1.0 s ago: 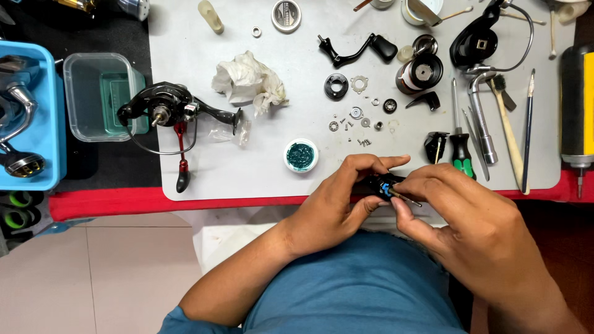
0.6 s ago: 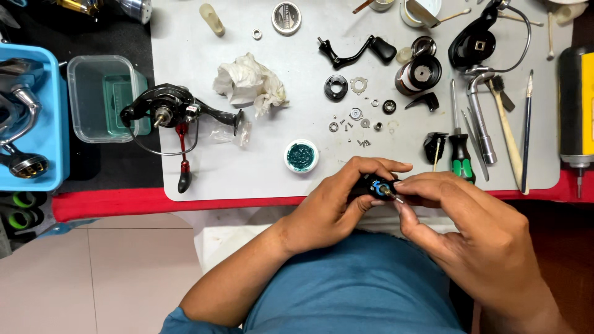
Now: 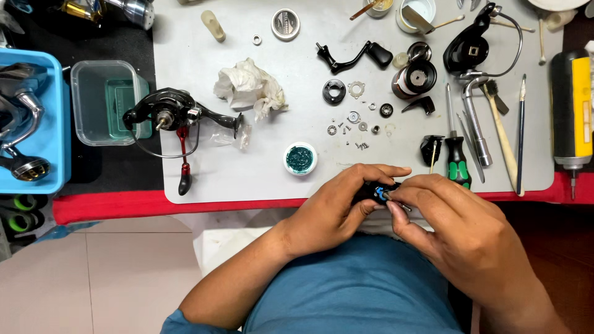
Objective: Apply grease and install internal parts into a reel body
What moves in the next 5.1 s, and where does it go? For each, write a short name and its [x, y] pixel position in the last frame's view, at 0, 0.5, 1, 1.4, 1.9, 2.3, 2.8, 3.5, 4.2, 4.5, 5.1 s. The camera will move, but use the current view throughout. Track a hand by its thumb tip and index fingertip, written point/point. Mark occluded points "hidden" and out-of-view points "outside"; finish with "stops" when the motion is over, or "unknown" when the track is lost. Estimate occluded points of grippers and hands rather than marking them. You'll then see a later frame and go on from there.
small metal bearing sleeve: [376, 130] [376, 130] [376, 128] [432, 165] [432, 184] [412, 192] [396, 195] hidden hidden hidden hidden
left hand: [378, 200]/[389, 185] [377, 201]/[392, 187] [378, 198]/[391, 185] [378, 199]/[388, 178] [381, 200]/[391, 177] [380, 201]/[390, 177] [386, 207]/[396, 183] [385, 213]/[386, 181] stops
right hand: [392, 206]/[396, 197] [444, 155]/[443, 138] [382, 137]/[387, 130] [429, 173]/[439, 160] [435, 188]/[439, 184] [419, 206]/[417, 189] [409, 212]/[397, 191] [395, 213]/[399, 199] [403, 211]/[413, 195] [402, 208]/[413, 197] [397, 208]/[417, 202]

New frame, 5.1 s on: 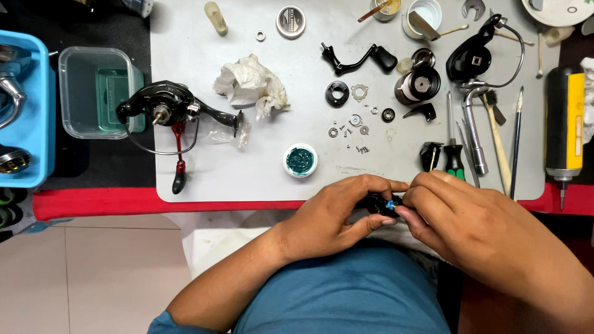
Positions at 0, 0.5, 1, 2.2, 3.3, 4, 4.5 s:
black reel body with shaft and blue collar: [384, 204] [385, 205] [385, 204] [385, 203] [384, 207] [410, 192] [399, 177]
thin wire spring clip: [391, 134] [391, 134] [391, 134] [391, 134] hidden [530, 193] [501, 187]
left hand: [389, 221]/[392, 197] [390, 223]/[395, 197] [392, 221]/[395, 196] [393, 221]/[389, 197] [396, 229]/[402, 196] [437, 211]/[432, 174] [431, 200]/[417, 152]
right hand: [399, 215]/[419, 210] [401, 214]/[419, 210] [400, 210]/[420, 209] [438, 155]/[441, 141] [408, 114]/[407, 114] [543, 202]/[558, 181] [507, 201]/[521, 182]

